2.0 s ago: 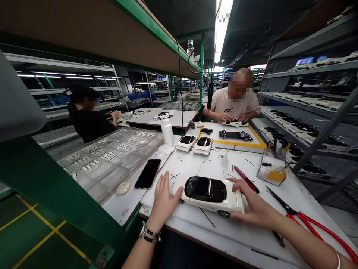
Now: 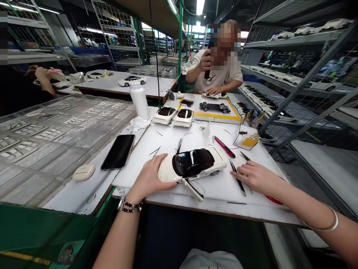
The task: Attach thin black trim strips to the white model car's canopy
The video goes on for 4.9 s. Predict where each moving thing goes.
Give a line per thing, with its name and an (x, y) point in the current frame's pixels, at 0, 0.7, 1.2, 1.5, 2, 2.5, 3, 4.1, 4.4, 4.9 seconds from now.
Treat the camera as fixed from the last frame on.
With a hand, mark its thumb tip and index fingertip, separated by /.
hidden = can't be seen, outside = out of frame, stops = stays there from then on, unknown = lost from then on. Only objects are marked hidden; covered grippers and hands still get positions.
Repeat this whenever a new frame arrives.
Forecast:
white model car with black canopy: (193, 165) (189, 163) (190, 162) (191, 162) (192, 164) (192, 158) (189, 150) (188, 151) (188, 150) (188, 153)
metal tweezers: (238, 178) (230, 172) (228, 172) (232, 175) (238, 177) (229, 118) (224, 120) (200, 124) (218, 129) (233, 167)
left hand: (175, 183)/(168, 155) (189, 183)/(168, 163) (188, 183)/(167, 163) (184, 166)/(181, 153) (206, 164)/(205, 167) (202, 167)/(202, 171) (201, 166)/(200, 169) (202, 166)/(201, 169) (198, 159)/(201, 163) (197, 157)/(199, 157)
right hand: (242, 174)/(230, 176) (220, 165)/(226, 170) (219, 165)/(227, 168) (226, 170)/(233, 173) (232, 171)/(239, 175) (225, 115)/(225, 117) (210, 116)/(215, 115) (197, 127)/(202, 128) (215, 127)/(223, 133) (233, 165)/(235, 168)

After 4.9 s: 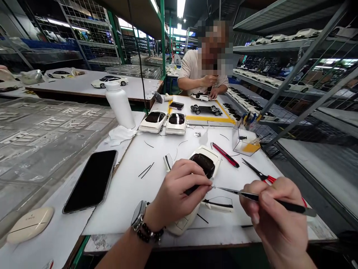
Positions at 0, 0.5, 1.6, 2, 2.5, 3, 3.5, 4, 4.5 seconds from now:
white model car with black canopy: (197, 179) (197, 181) (197, 182) (198, 182) (197, 183) (198, 184) (196, 185) (201, 184) (205, 182)
metal tweezers: (264, 200) (263, 200) (265, 204) (266, 204) (266, 205) (270, 213) (274, 194) (286, 199) (249, 188)
left hand: (209, 184)/(214, 186) (210, 187)/(215, 188) (210, 186)/(216, 188) (211, 187)/(217, 188) (210, 187)/(216, 189) (211, 187)/(216, 189) (208, 184)/(211, 174) (211, 181)/(218, 174) (211, 188)/(217, 188)
right hand: (263, 196)/(270, 203) (257, 195)/(264, 199) (260, 199)/(270, 205) (258, 199)/(268, 204) (256, 199)/(267, 204) (255, 213)/(270, 212) (263, 190)/(275, 192) (269, 196)/(285, 198) (245, 180)/(251, 192)

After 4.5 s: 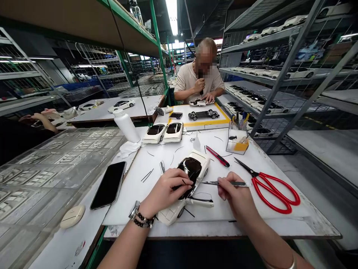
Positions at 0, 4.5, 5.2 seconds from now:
metal tweezers: (225, 184) (236, 189) (236, 189)
thin black trim strip: (183, 184) (198, 185) (196, 189)
left hand: (190, 185)/(195, 186) (197, 224)/(195, 215) (197, 200)/(191, 213)

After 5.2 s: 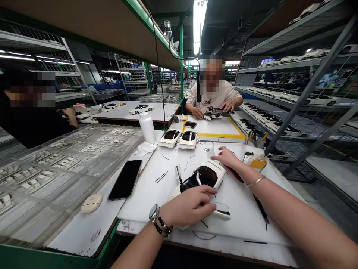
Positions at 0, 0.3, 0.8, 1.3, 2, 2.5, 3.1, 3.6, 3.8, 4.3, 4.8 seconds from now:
metal tweezers: (261, 209) (261, 209) (261, 209) (261, 209) (261, 209) (261, 209) (261, 209) (261, 209) (257, 196) (243, 176) (239, 184)
small translucent glue bottle: (211, 152) (211, 152) (247, 149) (229, 179) (227, 179) (240, 175) (222, 148) stops
left hand: (216, 207)/(209, 219) (214, 203)/(209, 217) (213, 175)/(217, 186) (211, 173)/(204, 191) (211, 175)/(213, 190) (210, 175)/(217, 183) (217, 193)/(218, 207) (212, 197)/(216, 195) (210, 197)/(215, 196) (213, 205)/(210, 219) (214, 203)/(213, 215)
right hand: (214, 153)/(217, 151) (212, 152)/(214, 151) (252, 141)/(254, 152) (221, 176)/(230, 183) (219, 178)/(229, 186) (235, 172)/(242, 177) (219, 145)/(222, 144) (257, 187)/(243, 185) (266, 203)/(252, 202) (236, 178)/(238, 184) (229, 186)/(235, 191)

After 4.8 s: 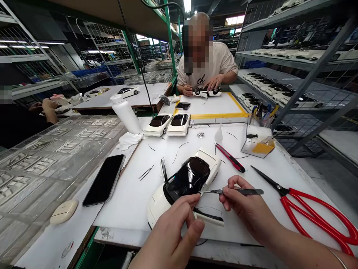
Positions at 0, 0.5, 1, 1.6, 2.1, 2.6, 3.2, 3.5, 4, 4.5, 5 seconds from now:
white model car with black canopy: (185, 183) (187, 181) (188, 181) (188, 181) (189, 182) (188, 183) (182, 187) (181, 194) (178, 193) stops
metal tweezers: (234, 192) (232, 193) (232, 194) (234, 194) (233, 196) (232, 198) (193, 199) (203, 213) (196, 205) hidden (289, 146)
left hand: (199, 217)/(199, 230) (201, 217)/(198, 200) (211, 216)/(200, 195) (210, 215)/(200, 194) (209, 215)/(200, 194) (209, 216)/(200, 196) (198, 227)/(195, 201) (168, 220)/(165, 205) (143, 214)/(142, 204) (140, 213)/(140, 204) (136, 214)/(138, 207)
right hand: (222, 186)/(230, 189) (221, 189)/(231, 195) (220, 190)/(230, 195) (221, 191)/(231, 196) (219, 193)/(229, 197) (217, 193)/(225, 198) (200, 191)/(200, 187) (207, 190)/(213, 190) (204, 190)/(210, 189) (208, 179)/(215, 178) (278, 131)/(281, 127)

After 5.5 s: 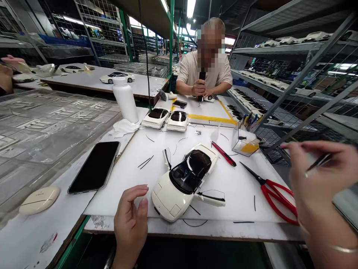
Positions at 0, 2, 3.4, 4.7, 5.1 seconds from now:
white model car with black canopy: (186, 179) (193, 173) (177, 175) (186, 175) (179, 165)
metal tweezers: (318, 162) hidden hidden (225, 170) (207, 173)
left hand: (143, 197)/(146, 192) (199, 182)/(192, 160) (166, 171)/(162, 157) (164, 196)/(184, 156) (163, 179)/(157, 151)

